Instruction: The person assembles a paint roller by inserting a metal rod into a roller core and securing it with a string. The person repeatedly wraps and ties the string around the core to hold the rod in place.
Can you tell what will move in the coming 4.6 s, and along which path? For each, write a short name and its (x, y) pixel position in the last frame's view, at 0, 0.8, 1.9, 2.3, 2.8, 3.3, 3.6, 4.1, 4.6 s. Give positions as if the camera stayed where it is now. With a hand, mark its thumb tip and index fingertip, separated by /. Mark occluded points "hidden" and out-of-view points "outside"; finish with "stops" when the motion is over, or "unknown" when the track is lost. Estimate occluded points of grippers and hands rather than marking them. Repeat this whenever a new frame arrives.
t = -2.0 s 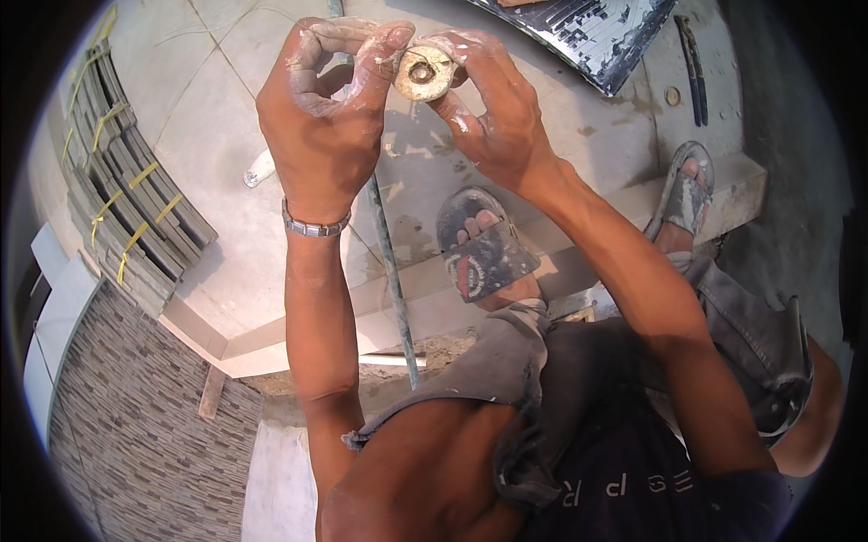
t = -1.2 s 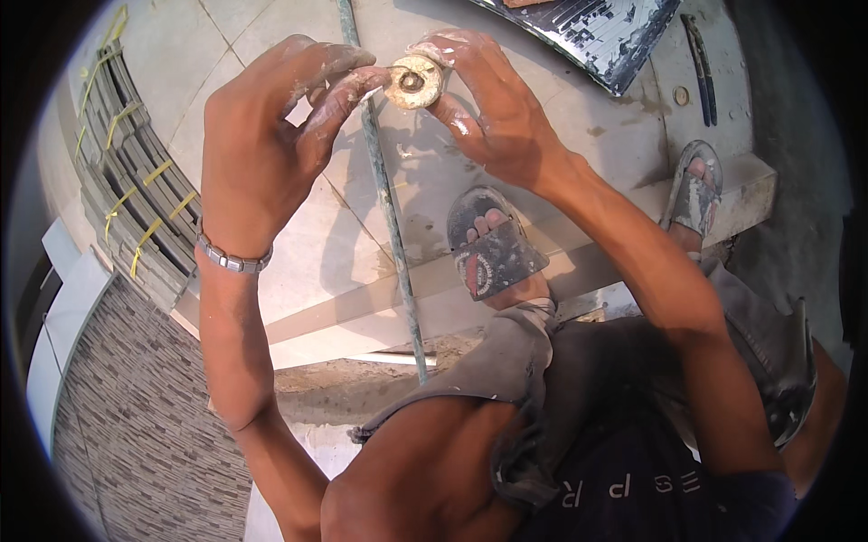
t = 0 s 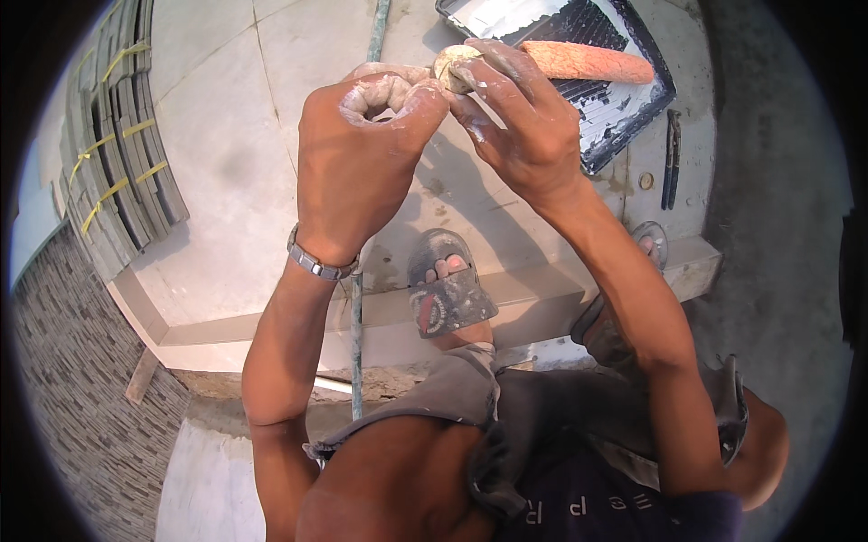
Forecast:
paint roller frame with white handle and cream end cap: (456, 69) (429, 66) (386, 64) (379, 66) (381, 72) (366, 47) (376, 44) (377, 48) (415, 93)
thin wire string: hidden (438, 216) (373, 106) (382, 115) (375, 109) hidden hidden hidden (343, 202)
left hand: (436, 92)/(433, 101) (405, 54)/(431, 49) (377, 58)/(397, 43) (381, 66)/(403, 33) (392, 72)/(406, 40) (354, 33)/outside (335, 18)/(367, 1) (338, 48)/(362, 8) (435, 122)/(388, 68)
right hand: (455, 107)/(453, 63) (427, 133)/(424, 68) (424, 77)/(417, 50) (416, 52)/(437, 46) (457, 40)/(458, 58) (422, 120)/(395, 83) (517, 235)/(495, 214) (527, 199)/(517, 181) (527, 192)/(535, 171)

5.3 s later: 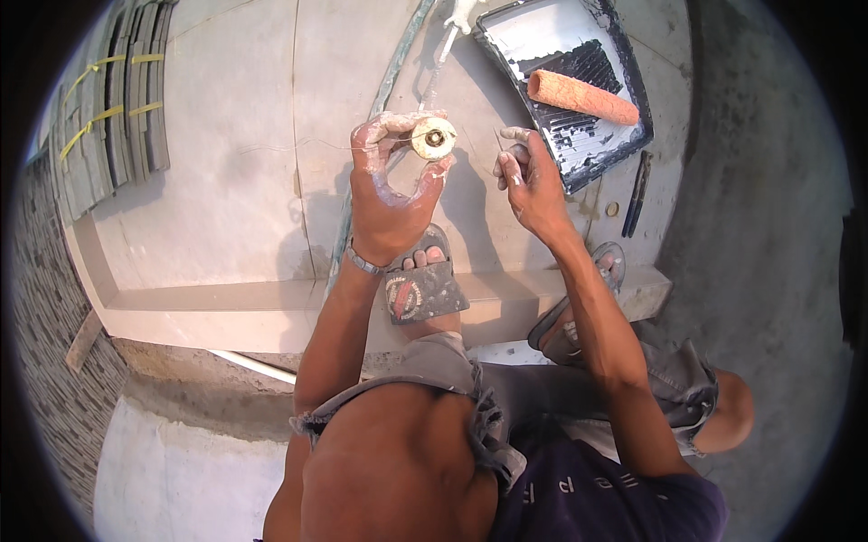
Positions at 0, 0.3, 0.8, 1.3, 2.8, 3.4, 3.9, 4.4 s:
paint roller frame with white handle and cream end cap: (433, 137) (482, 160) (442, 167) (432, 169) (431, 153) (436, 147) stops
thin wire string: (309, 142) (343, 195) (332, 157) (315, 112) (396, 84) (425, 63) (420, 70) (437, 74)
small metal nail: (499, 142) (510, 147) (470, 171) (449, 169) (437, 155) (435, 150) stops
left hand: (444, 162)/(413, 121) (460, 172)/(462, 135) (426, 174)/(421, 134) (432, 180)/(419, 136) (432, 163)/(414, 125) stops
right hand: (504, 154)/(502, 146) (534, 162)/(540, 154) (486, 193)/(496, 182) (463, 194)/(473, 183) (456, 179)/(463, 163) (451, 178)/(458, 164) (448, 157)/(460, 147) (453, 168)/(458, 158)

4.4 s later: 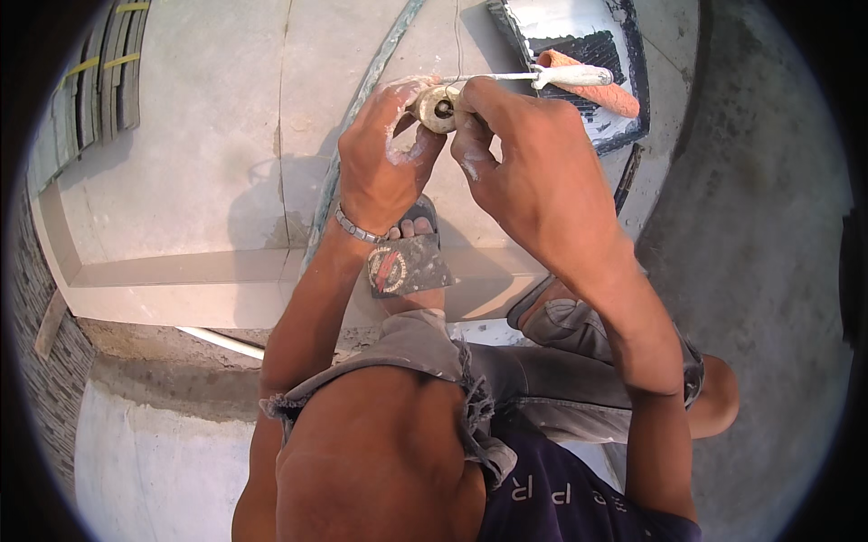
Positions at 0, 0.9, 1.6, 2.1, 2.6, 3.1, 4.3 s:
paint roller frame with white handle and cream end cap: (441, 108) (435, 106) (446, 101) (426, 84) (434, 110) (486, 108) (506, 122)
thin wire string: (457, 35) (441, 37) (464, 41) (305, 42) (368, 167) (399, 199) (572, 226)
left hand: (434, 122)/(429, 81) (432, 120)/(426, 79) (439, 120)/(431, 76) (427, 109)/(408, 73) (450, 127)/(434, 88) (479, 129)/(470, 92) (487, 138)/(493, 98)
right hand: (471, 136)/(477, 126) (476, 123)/(484, 114) (483, 144)/(492, 118) (463, 111)/(464, 94) (482, 125)/(497, 123) (558, 142)/(566, 120) (562, 181)/(541, 137)

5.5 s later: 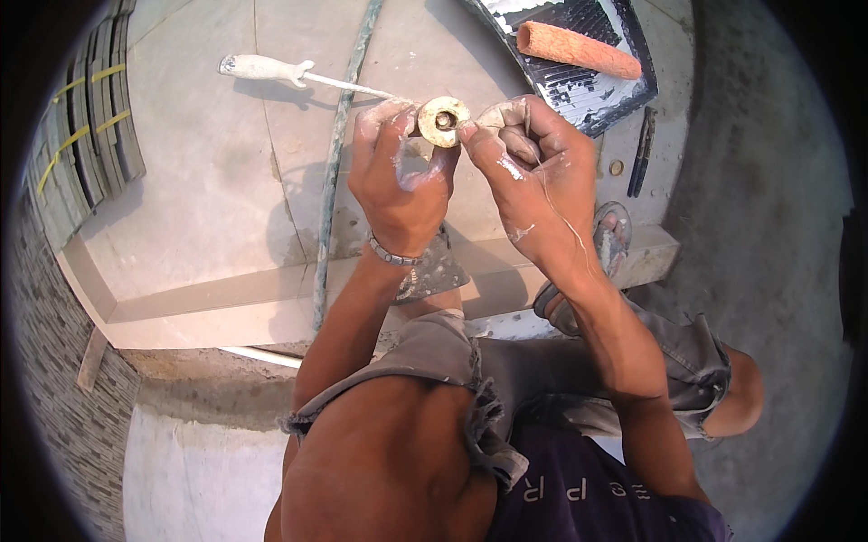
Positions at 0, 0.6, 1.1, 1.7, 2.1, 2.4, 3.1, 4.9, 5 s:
paint roller frame with white handle and cream end cap: (442, 121) (443, 140) (456, 148) (420, 164) (426, 168) (436, 153) (403, 83) (482, 201) (480, 201)
thin wire string: (549, 199) (558, 186) (558, 200) (528, 237) (538, 281) (531, 237) (431, 18) (551, 276) (551, 276)
small metal nail: hidden hidden hidden (495, 148) (468, 154) (446, 157) (466, 80) hidden hidden
left hand: (447, 137)/(419, 109) (450, 155)/(424, 123) (454, 164)/(434, 135) (429, 182)/(409, 149) (433, 197)/(415, 149) (440, 183)/(425, 133) (412, 107)/(389, 71) (497, 221)/(478, 168) (491, 218)/(473, 169)
right hand: (463, 134)/(496, 153) (468, 140)/(505, 152) (477, 150)/(503, 157) (451, 193)/(487, 185) (479, 169)/(468, 130) (464, 163)/(471, 124) (480, 94)/(488, 101) (497, 215)/(488, 204) (500, 214)/(491, 206)

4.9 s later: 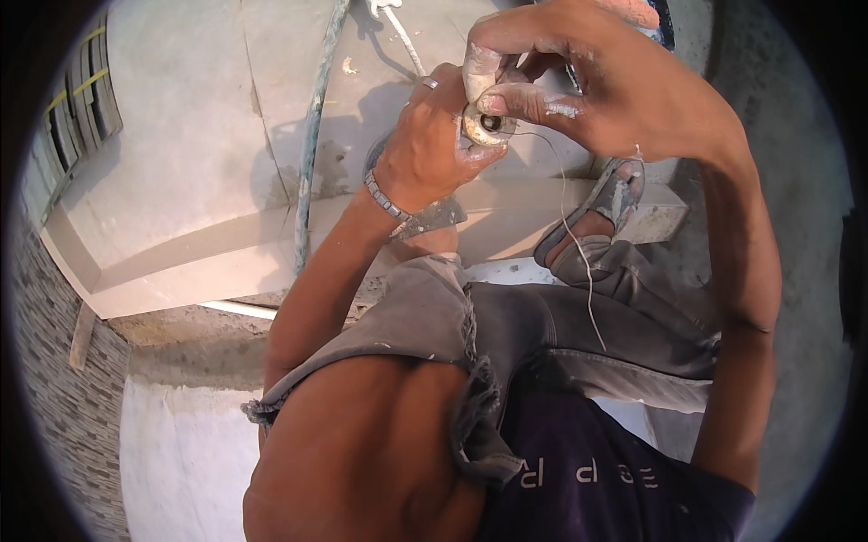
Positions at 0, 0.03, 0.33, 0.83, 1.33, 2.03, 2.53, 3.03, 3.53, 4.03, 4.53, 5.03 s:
paint roller frame with white handle and cream end cap: (487, 123) (485, 123) (447, 141) (516, 161) (503, 191) (503, 193) (506, 194) (506, 198) (511, 198) (501, 193) stops
thin wire string: (563, 211) (562, 212) (491, 255) (593, 253) (561, 275) (561, 277) (560, 278) (560, 279) (525, 281) (506, 275) (496, 280) (587, 266)
small metal nail: hidden hidden (464, 141) (529, 159) (530, 198) (531, 209) (530, 206) (525, 211) (525, 208) (523, 203) (520, 196) hidden
left hand: (503, 147)/(484, 86) (496, 144)/(478, 87) (469, 159)/(450, 100) (492, 175)/(503, 127) (521, 183)/(509, 153) (521, 188)/(512, 151) (523, 193)/(511, 155) (519, 187)/(517, 155) (520, 186)/(516, 157) (516, 182)/(511, 152) (517, 167)/(505, 150) (520, 168)/(511, 148)
right hand: (512, 115)/(501, 102) (515, 115)/(505, 106) (495, 145)/(479, 120) (558, 157)/(535, 119) (570, 199)/(551, 184) (569, 224)/(549, 198) (571, 224)/(555, 197) (557, 226)/(546, 206) (570, 241)/(555, 215) (573, 237)/(551, 208) (564, 228)/(539, 192) (554, 221)/(537, 200)

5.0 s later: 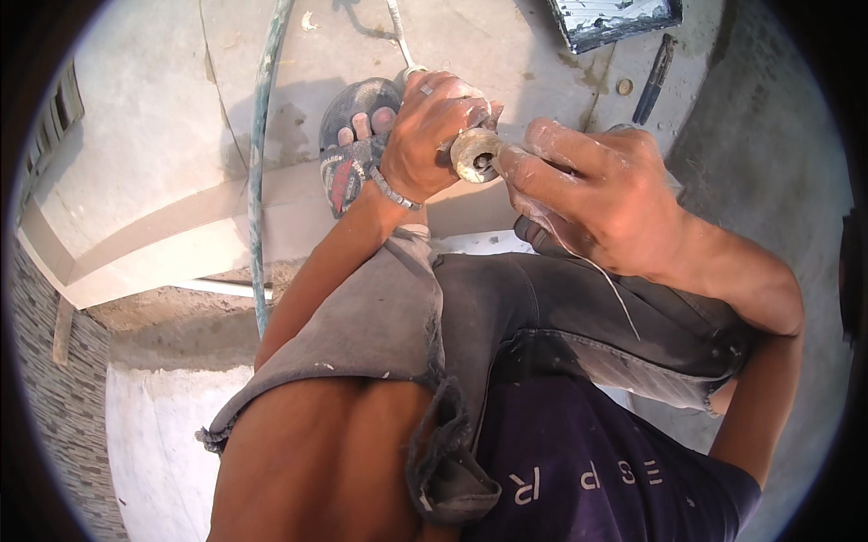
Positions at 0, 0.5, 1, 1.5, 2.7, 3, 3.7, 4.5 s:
paint roller frame with white handle and cream end cap: (476, 154) (464, 155) (480, 141) (482, 153) (502, 173) (505, 171) (485, 154) (490, 158)
thin wire string: (576, 253) (597, 272) (558, 235) (556, 251) (535, 232) (529, 211) (513, 164) (512, 168)
left hand: (499, 134)/(488, 110) (498, 137)/(486, 119) (494, 124)/(483, 96) (493, 135)/(490, 109) (509, 150)/(515, 121) (506, 143)/(513, 123) (507, 130)/(499, 104) (507, 143)/(497, 105)
right hand: (538, 196)/(517, 170) (519, 196)/(506, 186) (535, 143)/(545, 132) (531, 90)/(547, 118) (498, 225)/(510, 185) (521, 245)/(520, 178) (531, 247)/(505, 182) (543, 199)/(538, 162)

